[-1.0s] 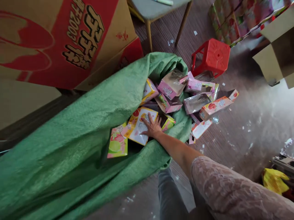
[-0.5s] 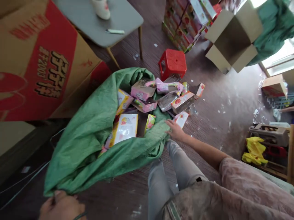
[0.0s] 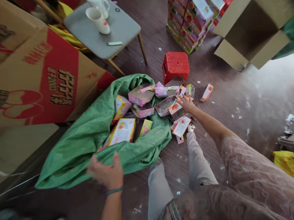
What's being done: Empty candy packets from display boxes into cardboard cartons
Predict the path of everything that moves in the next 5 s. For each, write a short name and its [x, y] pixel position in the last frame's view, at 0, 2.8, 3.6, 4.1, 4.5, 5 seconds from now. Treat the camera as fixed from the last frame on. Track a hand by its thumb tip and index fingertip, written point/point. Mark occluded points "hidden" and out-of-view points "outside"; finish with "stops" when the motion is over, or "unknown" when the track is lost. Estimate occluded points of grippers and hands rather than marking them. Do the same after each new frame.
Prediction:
green woven sack: [99, 134] hidden hidden hidden [82, 140] [82, 140]
orange display box: [175, 107] [95, 137] [90, 136] stops
pink passion fruit display box: [166, 91] [166, 91] [139, 105] [112, 118] [147, 94] [134, 111]
right hand: [183, 112]/[176, 100] [91, 140]/[103, 130] unknown

